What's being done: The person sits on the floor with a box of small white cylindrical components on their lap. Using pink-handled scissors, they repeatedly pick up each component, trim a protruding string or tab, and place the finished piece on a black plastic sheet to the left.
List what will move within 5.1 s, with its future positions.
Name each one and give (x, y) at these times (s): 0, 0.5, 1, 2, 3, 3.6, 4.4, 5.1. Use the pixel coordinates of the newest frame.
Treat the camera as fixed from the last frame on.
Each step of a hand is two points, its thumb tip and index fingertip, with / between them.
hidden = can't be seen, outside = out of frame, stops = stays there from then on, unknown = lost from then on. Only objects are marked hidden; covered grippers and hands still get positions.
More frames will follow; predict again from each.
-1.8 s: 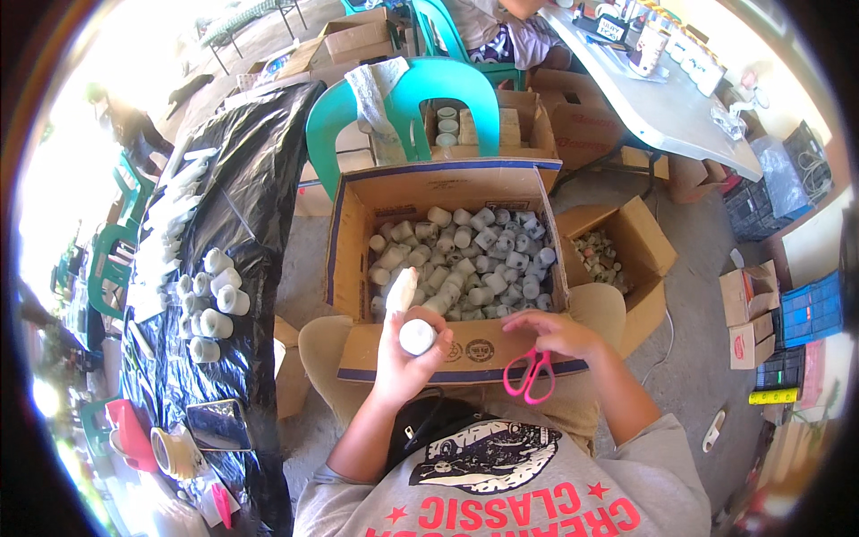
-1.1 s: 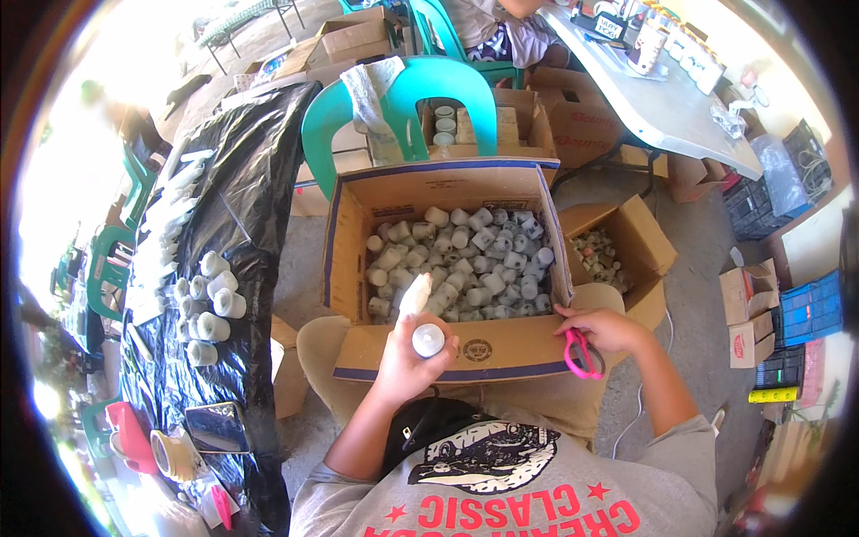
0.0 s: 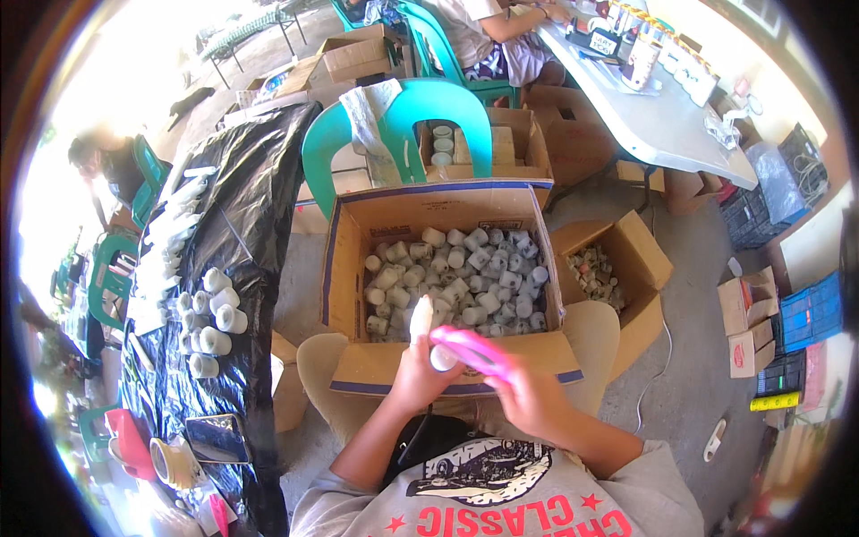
pink-handled scissors: (481, 356) (468, 360) (476, 361) (473, 394) (466, 352) (488, 325) (489, 325) (488, 317)
white cylindrical component: (443, 357) (442, 358) (419, 339) (393, 332) (397, 348) (234, 281) (231, 273) (229, 265)
left hand: (464, 358)/(445, 339) (463, 355)/(450, 342) (442, 335)/(433, 323) (374, 316)/(402, 311) (381, 330)/(393, 314) (220, 276)/(225, 260) (234, 254)/(213, 239) (352, 280)/(335, 246)
right hand: (500, 384)/(503, 371) (492, 380)/(493, 364) (487, 360)/(477, 339) (486, 388)/(437, 385) (445, 359)/(437, 336) (471, 325)/(474, 314) (470, 325)/(475, 312) (468, 325)/(470, 307)

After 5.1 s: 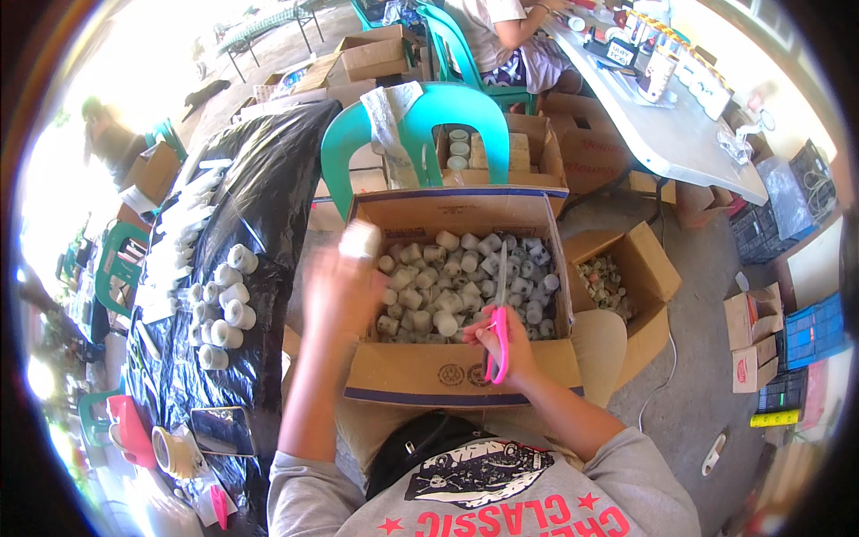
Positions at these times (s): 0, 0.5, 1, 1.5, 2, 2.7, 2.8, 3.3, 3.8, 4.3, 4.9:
pink-handled scissors: (499, 322) (521, 318) (538, 342) (523, 391) (518, 399) (514, 400) (514, 400) (518, 402) (511, 400) (489, 394) (499, 391)
white cylindrical component: (360, 244) (487, 316) (491, 337) (500, 360) (504, 369) (504, 372) (503, 371) (503, 361) (482, 352) (468, 353) (469, 353)
left hand: (367, 280)/(352, 245) (486, 343)/(485, 319) (508, 347)/(503, 327) (515, 370)/(512, 327) (514, 381)/(511, 317) (498, 372)/(506, 350) (498, 371)/(504, 351) (500, 370)/(503, 318) (475, 354)/(479, 295) (452, 349)/(460, 293) (451, 345)/(463, 293)
right hand: (479, 329)/(482, 311) (499, 326)/(502, 300) (524, 364)/(548, 312) (529, 373)/(523, 346) (515, 385)/(517, 366) (519, 392)/(523, 378) (519, 391)/(523, 377) (519, 382)/(520, 367) (506, 379)/(506, 340) (488, 379)/(478, 374) (492, 369)/(483, 355)

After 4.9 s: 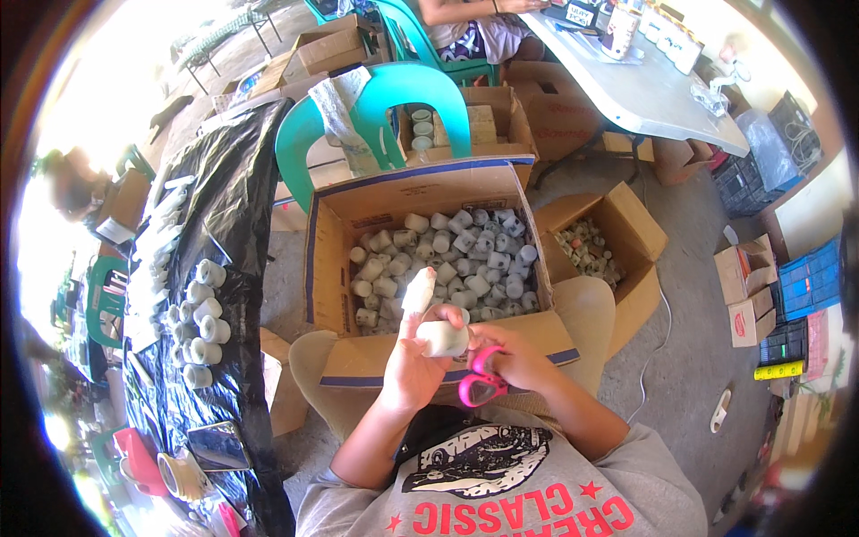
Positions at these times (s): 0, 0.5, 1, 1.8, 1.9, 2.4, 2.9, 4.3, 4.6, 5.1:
pink-handled scissors: (483, 375) (531, 402) (611, 420) (481, 336) (586, 404) (547, 362) (503, 377) (449, 334) (434, 344) (473, 311)
white cylindrical component: (442, 340) (443, 327) (438, 333) (454, 342) (450, 339) (415, 324) (399, 328) (411, 334) (413, 339) (265, 328)
left hand: (420, 335)/(429, 277) (424, 318)/(428, 276) (461, 326)/(449, 323) (475, 338)/(461, 327) (475, 338)/(462, 328) (405, 304)/(419, 289) (381, 313)/(423, 300) (396, 319)/(442, 309) (404, 321)/(439, 313) (260, 337)/(252, 304)
right hand: (473, 352)/(461, 339) (526, 378)/(508, 390) (552, 413)/(555, 392) (504, 363)/(510, 353) (502, 370)/(508, 359) (557, 344)/(521, 358) (523, 351)/(491, 357) (449, 349)/(452, 324) (442, 351)/(438, 328) (454, 327)/(462, 304)

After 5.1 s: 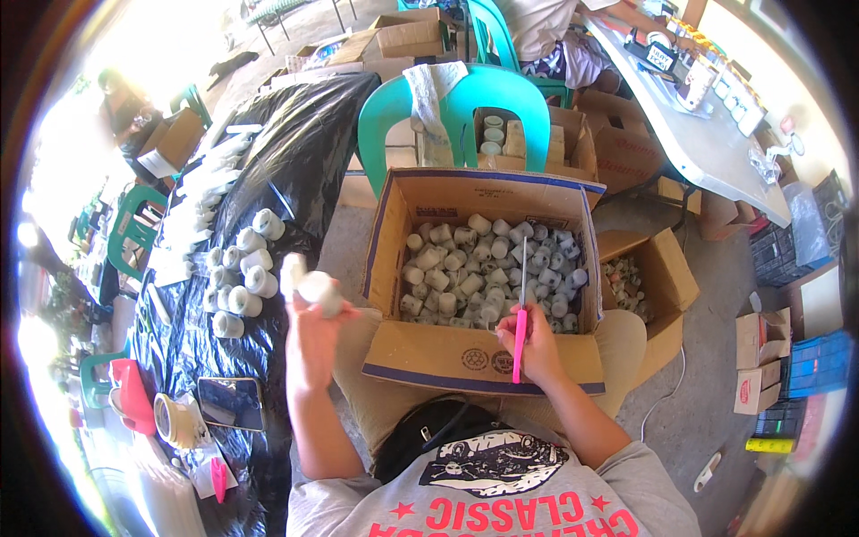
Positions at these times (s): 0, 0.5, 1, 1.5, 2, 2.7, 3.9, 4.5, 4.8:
pink-handled scissors: (521, 320) (537, 313) (554, 309) (580, 346) (549, 347) (555, 341) (541, 337) (548, 340) (572, 349)
white cylindrical component: hidden hidden (508, 318) (524, 346) (525, 353) (524, 358) (495, 337) stops
left hand: (314, 299)/(309, 265) (279, 252)/(232, 219) (510, 343)/(511, 300) (527, 362)/(546, 308) (521, 366)/(533, 330) (510, 364)/(535, 311) (476, 327)/(485, 272) (474, 319)/(498, 273) (474, 321)/(498, 273)
right hand: (499, 332)/(512, 311) (514, 322)/(529, 302) (519, 322)/(542, 295) (547, 360)/(575, 328) (536, 370)/(557, 333) (528, 364)/(554, 334) (514, 349)/(525, 325) (527, 337)/(561, 297) (557, 340)/(586, 300)

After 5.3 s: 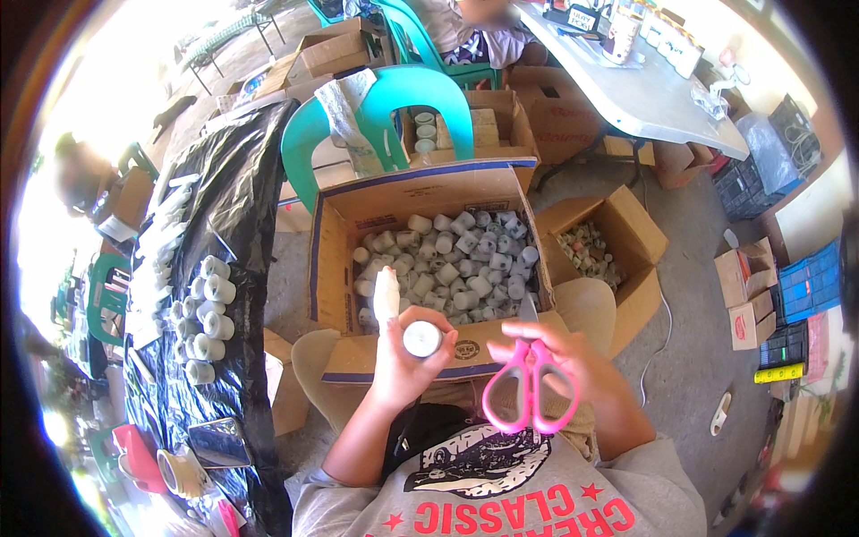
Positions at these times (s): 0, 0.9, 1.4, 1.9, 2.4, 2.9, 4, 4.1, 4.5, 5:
pink-handled scissors: (532, 376) (641, 399) (473, 349) (513, 351) (507, 391) (480, 387) (479, 330) (481, 327) (487, 323) (491, 322)
white cylindrical component: (421, 338) (440, 342) (414, 343) (397, 333) (381, 323) (379, 321) (374, 345) (366, 344) (243, 347) (217, 369)
left hand: (453, 339)/(421, 296) (469, 342)/(449, 328) (449, 343)/(428, 303) (385, 316)/(395, 297) (358, 304)/(393, 282) (356, 304)/(395, 283) (380, 328)/(385, 300) (374, 327)/(373, 299) (276, 335)/(227, 320) (243, 355)/(227, 348)
right hand: (518, 385)/(511, 320) (511, 376)/(518, 368) (491, 350)/(495, 336) (494, 360)/(488, 328) (523, 387)/(464, 351) (481, 416)/(457, 398) (465, 349)/(454, 306) (468, 347)/(458, 304) (476, 340)/(466, 300) (478, 337)/(472, 301)

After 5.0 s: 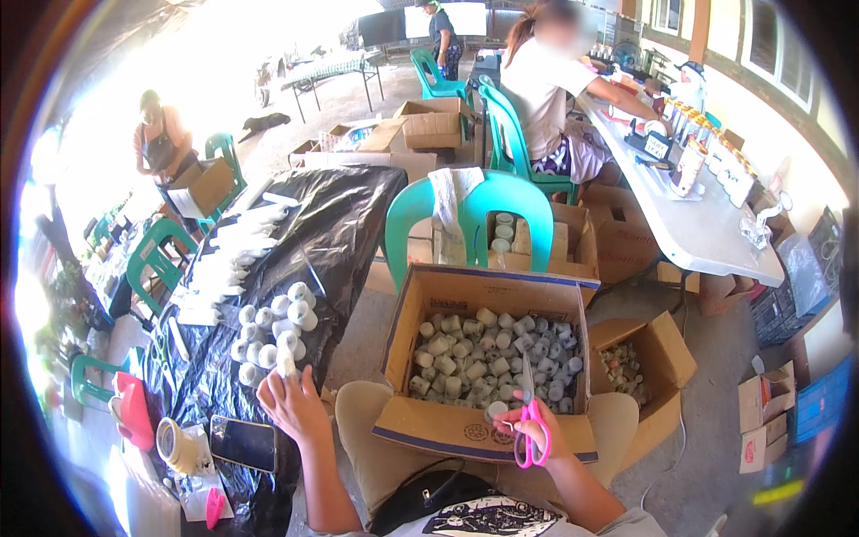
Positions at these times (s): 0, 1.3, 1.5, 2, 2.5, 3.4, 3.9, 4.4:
pink-handled scissors: (530, 413) (522, 469) (504, 469) (511, 505) (533, 487) (529, 480) (516, 481) (518, 484)
white cylindrical component: hidden (462, 396) (481, 417) (454, 412) (504, 456) stops
left hand: (299, 377)/(287, 365) (445, 373)/(475, 359) (474, 407)/(499, 376) (475, 426)/(471, 363) (518, 461)/(525, 403) (511, 449)/(521, 407) (501, 449)/(514, 411) (514, 458)/(518, 401)
right hand: (517, 424)/(518, 393) (516, 434)/(515, 406) (492, 446)/(508, 425) (499, 487)/(501, 477) (510, 468)/(518, 459) (515, 457)/(524, 446) (514, 455)/(520, 447) (518, 468)/(516, 449)

